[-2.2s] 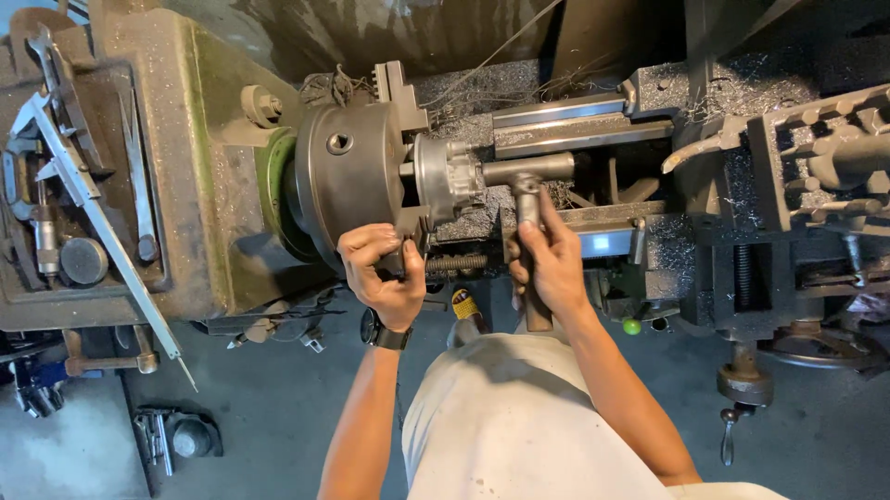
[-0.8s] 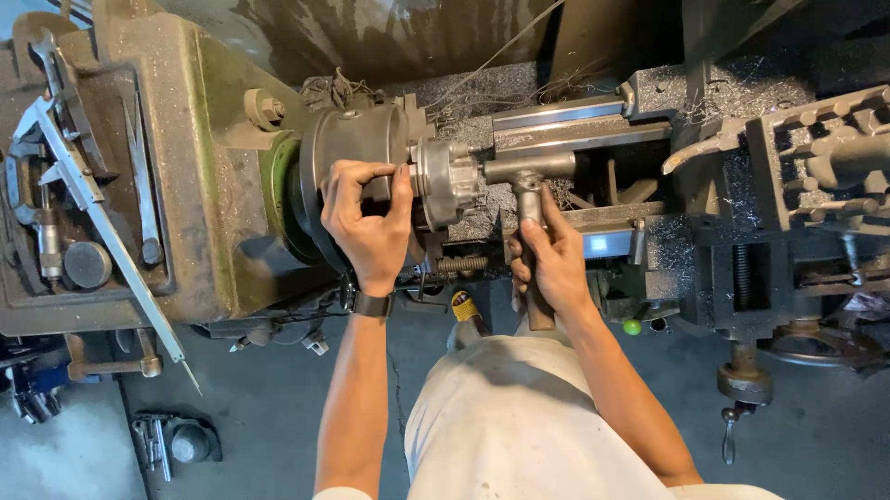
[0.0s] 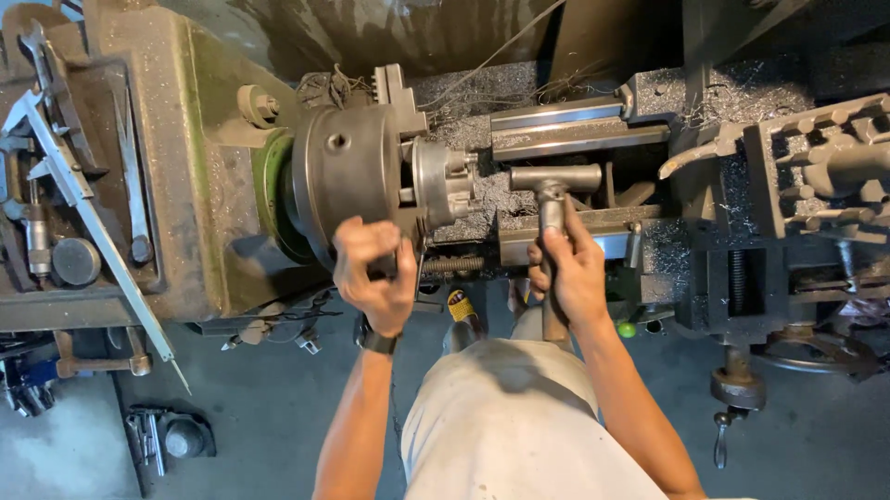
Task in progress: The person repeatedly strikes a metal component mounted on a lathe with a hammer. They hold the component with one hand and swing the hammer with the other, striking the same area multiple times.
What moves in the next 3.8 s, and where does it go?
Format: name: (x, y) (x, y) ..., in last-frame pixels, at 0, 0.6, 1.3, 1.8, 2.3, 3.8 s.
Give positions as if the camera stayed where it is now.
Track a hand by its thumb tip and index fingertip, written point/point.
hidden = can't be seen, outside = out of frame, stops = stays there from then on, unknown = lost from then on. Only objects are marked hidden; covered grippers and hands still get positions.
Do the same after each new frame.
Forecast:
T-shaped steel hammer: (552, 218) (534, 210) (556, 219) (546, 207) (581, 202) (570, 204)
left hand: (403, 239)/(390, 241) (426, 293)/(428, 282) (392, 106)/(371, 111) (418, 256)/(396, 257) (433, 285)/(420, 290) (429, 268)/(396, 273)
right hand: (549, 232)/(563, 192) (530, 226)/(544, 183) (554, 235)/(572, 190) (543, 224)/(559, 180) (567, 209)/(570, 203) (557, 217)/(577, 177)

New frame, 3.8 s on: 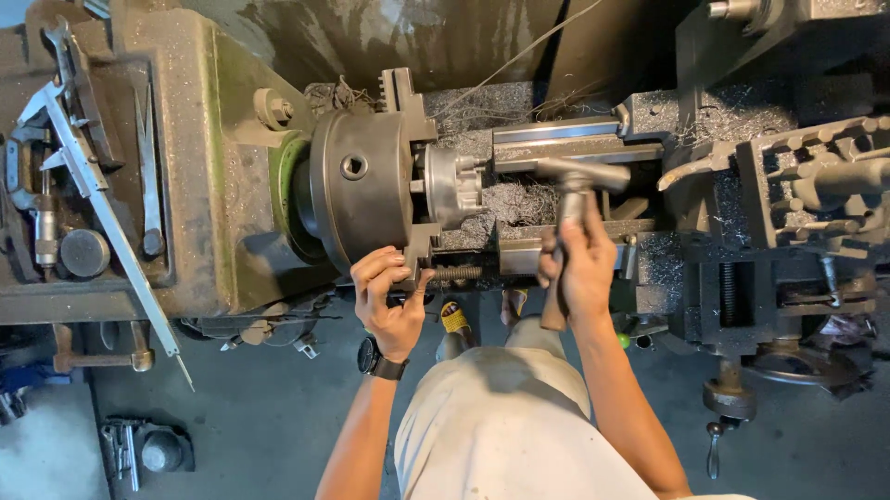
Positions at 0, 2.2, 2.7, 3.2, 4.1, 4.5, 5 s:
T-shaped steel hammer: (572, 211) (565, 263) (556, 280) (562, 263) (547, 234) (533, 204) (524, 203)
round dark steel lathe chuck: (363, 189) (354, 131) (354, 131) (354, 131) (355, 162) (363, 169) (360, 170)
silver metal hub with studs: (453, 185) (447, 124) (447, 124) (447, 124) (442, 156) (448, 165) (447, 168)
right hand: (559, 223)/(578, 186) (562, 274)/(576, 240) (555, 284)/(564, 248) (556, 276)/(569, 241) (542, 247)/(557, 210) (531, 218)/(543, 181) (521, 223)/(538, 182)

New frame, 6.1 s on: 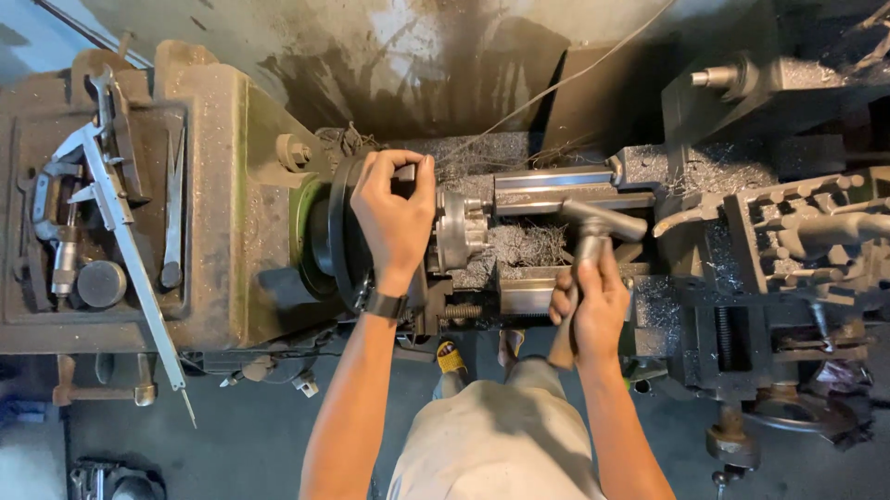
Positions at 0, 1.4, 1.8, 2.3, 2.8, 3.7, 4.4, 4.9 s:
T-shaped steel hammer: (588, 253) (583, 263) (561, 284) (557, 281) (566, 261) (541, 276) (559, 278) (557, 293)
round dark steel lathe chuck: (378, 233) (381, 243) (380, 245) (379, 238) (373, 240) (377, 240) (380, 238) (387, 199)
silver metal hub with studs: (460, 229) (464, 239) (463, 238) (460, 236) (456, 233) (460, 240) (464, 240) (480, 204)
left hand: (428, 160)/(417, 167) (441, 334)/(431, 332) (435, 181)/(373, 146) (420, 233)/(406, 230) (428, 302)/(414, 312) (426, 290)/(381, 272) (427, 241)/(411, 246) (431, 284)/(419, 275)
right hand: (575, 265)/(589, 234) (564, 273)/(576, 243) (557, 296)/(570, 259) (553, 294)/(567, 255) (558, 274)/(572, 240) (539, 291)/(551, 253) (554, 292)/(568, 254) (554, 312)/(567, 278)

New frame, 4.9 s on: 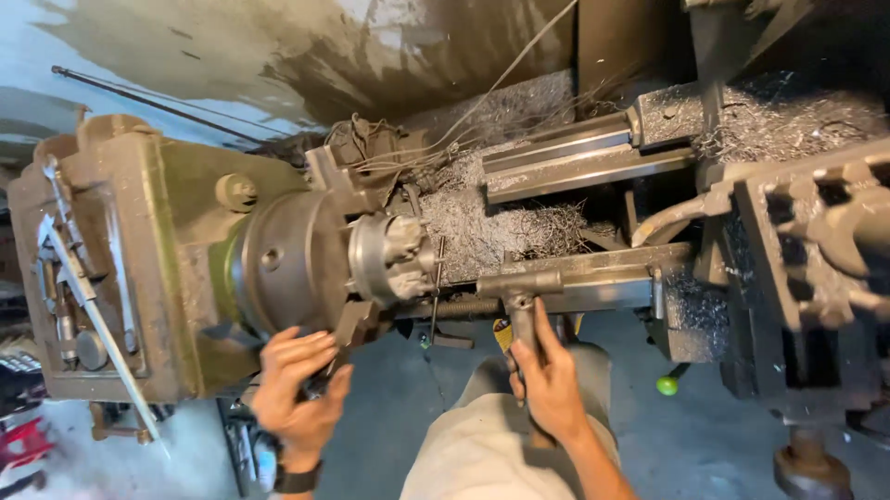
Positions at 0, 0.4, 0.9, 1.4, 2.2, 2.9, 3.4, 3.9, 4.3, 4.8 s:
T-shaped steel hammer: (523, 322) (524, 328) (536, 325) (508, 303) (541, 332) (507, 301) (517, 308) (526, 332) (513, 310) (509, 304)
round dark steel lathe chuck: (298, 264) (287, 280) (310, 248) (338, 291) (314, 319) (335, 298) (323, 315) (331, 293) (319, 302) (325, 302)
silver metal hub with studs: (388, 258) (378, 268) (403, 235) (417, 282) (395, 308) (416, 281) (408, 296) (414, 270) (404, 288) (410, 288)
left hand: (342, 355)/(325, 350) (256, 237)/(235, 218) (275, 180)/(266, 207) (292, 321)/(286, 324) (364, 314)/(315, 288) (406, 384)/(394, 384) (418, 400)/(383, 387) (348, 204)/(333, 206) (379, 362)/(345, 360) (391, 380)/(360, 376)
right hand: (517, 346)/(537, 301) (519, 348)/(532, 304) (532, 348)/(549, 299) (505, 323)/(522, 275) (536, 349)/(553, 302) (501, 320)/(519, 272) (513, 322)/(532, 274) (522, 351)/(541, 300) (509, 331)/(524, 281) (518, 316)/(526, 294)

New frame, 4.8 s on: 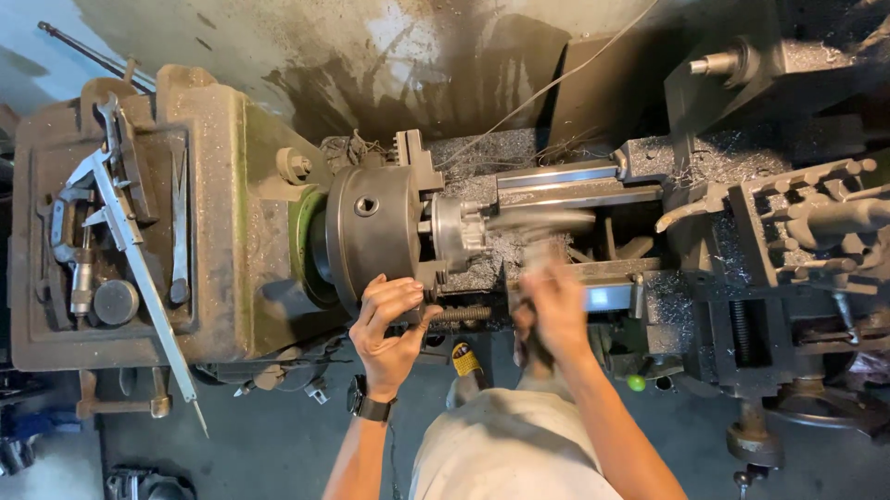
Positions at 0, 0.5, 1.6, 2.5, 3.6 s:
T-shaped steel hammer: (540, 258) (568, 273) (546, 264) (532, 265) (549, 275)
left hand: (440, 309)/(417, 297) (436, 329)/(422, 309) (421, 225)/(402, 215) (438, 333)/(418, 317) (411, 319)/(410, 314)
right hand: (550, 267)/(554, 253) (566, 285)/(574, 250) (544, 279)/(559, 240) (532, 280)/(547, 240) (547, 291)/(561, 252)

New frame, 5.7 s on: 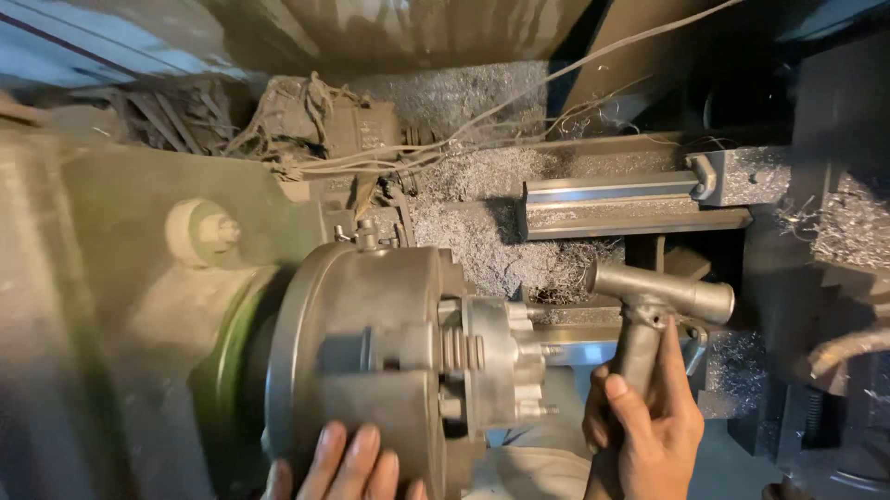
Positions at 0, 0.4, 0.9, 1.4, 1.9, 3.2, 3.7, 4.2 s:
T-shaped steel hammer: (638, 354) (599, 389) (605, 385) (568, 353) (613, 364) (606, 357) (629, 372) (593, 362)
round dark steel lathe chuck: (362, 368) (301, 354) (337, 372) (348, 349) (351, 401) (346, 392) (350, 390) (354, 361)
silver metal hub with studs: (501, 364) (450, 336) (469, 361) (478, 336) (487, 383) (480, 382) (481, 380) (477, 350)
left hand: (417, 479)/(390, 446) (387, 283)/(284, 204) (418, 421)/(386, 422) (432, 451)/(423, 456) outside/(426, 492) (427, 422)/(397, 441) (427, 430)/(400, 446) (425, 457)/(405, 459)
right hand: (612, 383)/(661, 319) (585, 422)/(622, 352) (603, 410)/(622, 348) (571, 382)/(590, 316) (608, 394)/(632, 333) (605, 387)/(627, 321) (618, 399)/(645, 333) (588, 389)/(605, 326)

